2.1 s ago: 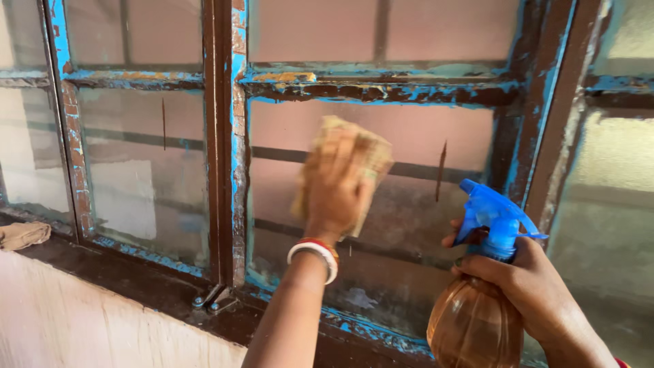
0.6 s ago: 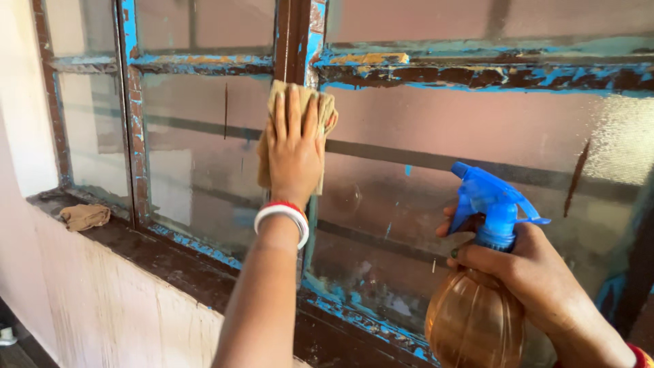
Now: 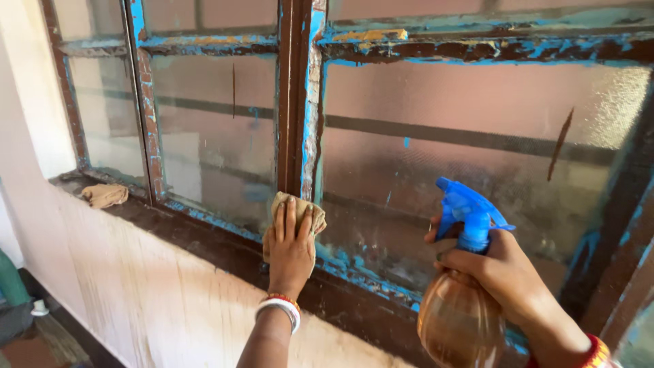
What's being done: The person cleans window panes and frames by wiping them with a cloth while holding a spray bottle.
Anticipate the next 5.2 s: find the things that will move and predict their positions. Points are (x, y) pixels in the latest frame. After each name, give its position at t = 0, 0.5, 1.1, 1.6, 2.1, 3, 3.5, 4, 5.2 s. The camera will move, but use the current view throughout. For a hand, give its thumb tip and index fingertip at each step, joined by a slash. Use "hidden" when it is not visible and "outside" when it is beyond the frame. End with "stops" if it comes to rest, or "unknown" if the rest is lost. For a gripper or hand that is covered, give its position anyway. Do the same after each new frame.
tan cleaning cloth: (293, 225) (302, 191) (319, 217) (442, 205) (446, 187) (526, 260) (539, 273) (596, 224) (557, 293)
amber spray bottle with blue trigger: (466, 281) (491, 278) (502, 284) (565, 291) (627, 296) outside outside outside outside
left hand: (312, 235)/(309, 207) (312, 188)/(317, 172) (330, 202)/(323, 187) (463, 221)/(471, 189) (477, 186)/(466, 143) (570, 281)/(584, 248) (581, 291)/(587, 251) (628, 234)/(643, 185) (601, 314)/(603, 265)
right hand: (446, 259)/(437, 225) (470, 254)/(461, 218) (480, 260)/(472, 224) (544, 264)/(538, 227) (604, 267)/(596, 223) outside outside outside outside

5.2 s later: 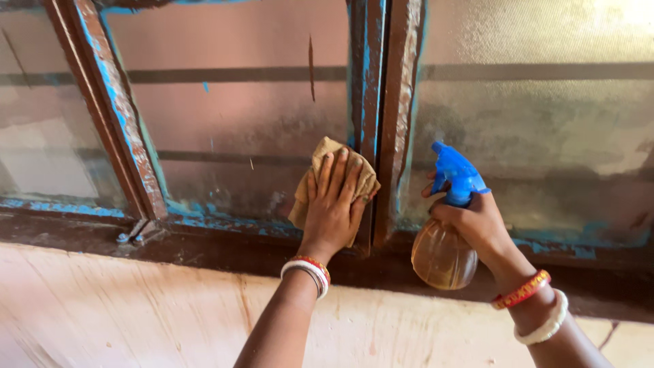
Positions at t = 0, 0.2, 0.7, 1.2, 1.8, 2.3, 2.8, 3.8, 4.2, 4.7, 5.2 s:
tan cleaning cloth: (333, 189) (332, 189) (337, 188) (335, 193) (333, 139) (327, 189) (334, 165) (347, 186) (335, 231) (325, 247) (217, 241)
amber spray bottle with blue trigger: (451, 220) (451, 224) (448, 229) (449, 225) (445, 222) (442, 222) (443, 223) (445, 226) (442, 223) (437, 224) (424, 243)
left hand: (363, 196)/(356, 160) (363, 199)/(354, 162) (368, 190)/(353, 150) (364, 196)/(354, 160) (368, 138)/(351, 98) (364, 187)/(347, 151) (367, 162)/(351, 126) (372, 183)/(358, 156) (349, 236)/(350, 219) (338, 261)/(345, 246) (230, 243)/(237, 230)
right hand: (435, 211)/(432, 176) (438, 215)/(436, 181) (436, 222)/(425, 196) (439, 219)/(427, 192) (435, 213)/(424, 188) (432, 216)/(423, 190) (432, 214)/(421, 189) (435, 220)/(423, 191) (430, 216)/(419, 198) (422, 216)/(412, 199) (397, 243)/(395, 230)

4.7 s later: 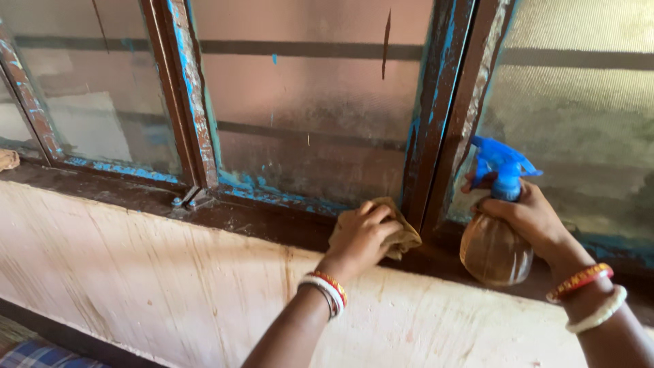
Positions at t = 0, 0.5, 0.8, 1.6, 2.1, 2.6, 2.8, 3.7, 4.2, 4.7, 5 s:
tan cleaning cloth: (378, 228) (270, 212) (269, 213) (367, 227) (325, 218) (345, 222) (312, 217) (295, 213) (263, 210) (264, 209) (290, 214)
amber spray bottle with blue trigger: (500, 215) (486, 232) (479, 235) (453, 215) (458, 214) (461, 216) (464, 214) (463, 214) (439, 233) (429, 228) (433, 226)
left hand: (390, 242)/(399, 228) (282, 215)/(290, 203) (284, 215)/(289, 201) (391, 239)/(399, 224) (345, 217)/(357, 208) (362, 224)/(372, 217) (330, 219)/(340, 207) (309, 215)/(319, 204) (275, 203)/(279, 190) (275, 203)/(275, 190) (302, 208)/(307, 194)
right hand: (484, 205)/(474, 188) (456, 229)/(453, 217) (443, 231)/(450, 220) (432, 210)/(419, 191) (437, 210)/(423, 187) (439, 210)/(425, 184) (445, 207)/(431, 182) (444, 206)/(430, 182) (410, 226)/(401, 213) (393, 217)/(395, 205) (401, 215)/(394, 200)

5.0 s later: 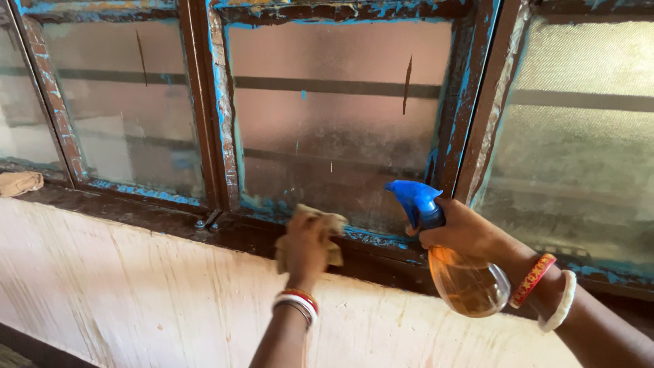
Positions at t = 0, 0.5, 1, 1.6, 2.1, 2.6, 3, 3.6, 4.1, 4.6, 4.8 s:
tan cleaning cloth: (311, 237) (298, 236) (343, 243) (248, 228) (241, 226) (262, 231) (273, 230) (295, 236) (238, 225) (242, 227) (285, 232)
amber spray bottle with blue trigger: (453, 249) (447, 250) (441, 254) (417, 257) (374, 236) (389, 232) (385, 231) (379, 235) (381, 235) (387, 231) (394, 229)
left hand: (323, 232)/(327, 218) (321, 237)/(328, 231) (357, 245)/(364, 242) (261, 221)/(270, 211) (241, 215)/(238, 202) (274, 223)/(275, 211) (284, 231)/(291, 218) (310, 235)/(314, 224) (256, 224)/(261, 216) (256, 221)/(260, 210) (301, 223)/(300, 209)
right hand: (422, 239)/(414, 224) (417, 242)/(409, 231) (413, 246)/(403, 233) (386, 249)/(384, 236) (349, 228)/(354, 212) (366, 222)/(361, 212) (360, 222)/(356, 216) (353, 228)/(349, 218) (357, 227)/(349, 220) (365, 222)/(360, 213) (373, 217)/(368, 210)

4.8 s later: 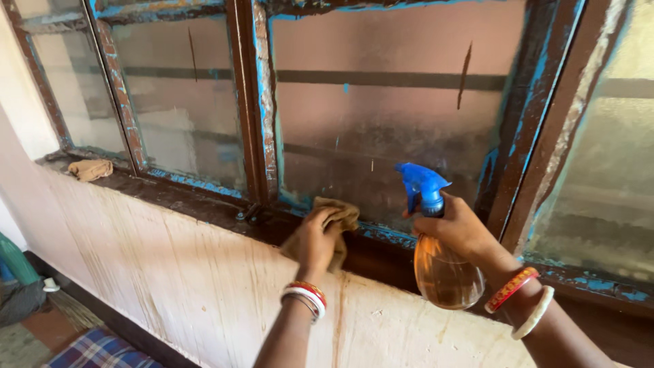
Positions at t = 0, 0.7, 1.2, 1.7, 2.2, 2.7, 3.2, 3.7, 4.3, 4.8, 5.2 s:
tan cleaning cloth: (321, 232) (378, 160) (302, 75) (272, 37) (278, 7) (229, 13) outside outside outside outside outside
amber spray bottle with blue trigger: (439, 238) (452, 242) (414, 195) (397, 77) outside outside outside outside outside outside outside
left hand: (338, 223)/(338, 209) (399, 168)/(401, 135) (326, 71)/(317, 32) (295, 40)/(293, 2) (296, 16)/outside (244, 21)/outside outside outside outside outside outside
right hand: (416, 223)/(411, 215) (433, 229)/(424, 215) (395, 204)/(384, 166) (378, 71)/(372, 40) outside outside outside outside outside outside outside

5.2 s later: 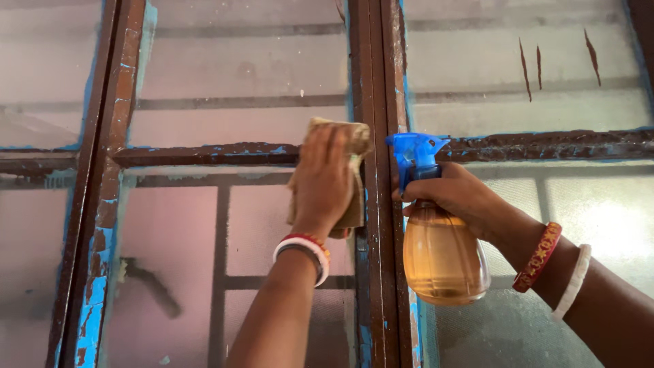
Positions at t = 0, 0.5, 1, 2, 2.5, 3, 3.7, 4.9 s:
tan cleaning cloth: (329, 176) (303, 175) (331, 181) (182, 189) (259, 186) (267, 177) (312, 173) (273, 161)
amber spray bottle with blue trigger: (437, 221) (411, 229) (409, 241) (400, 209) (397, 200) (408, 201) (405, 218) (313, 201)
left hand: (347, 161)/(338, 126) (320, 157)/(327, 144) (350, 169)/(357, 141) (204, 175)/(197, 144) (281, 173)/(287, 150) (291, 164)/(291, 145) (333, 163)/(341, 146) (283, 147)/(284, 146)
right hand: (405, 194)/(401, 191) (385, 203)/(380, 199) (385, 213)/(378, 208) (362, 185)/(367, 185) (362, 180)/(359, 176) (374, 182)/(377, 180) (374, 200)/(377, 198) (295, 168)/(300, 166)

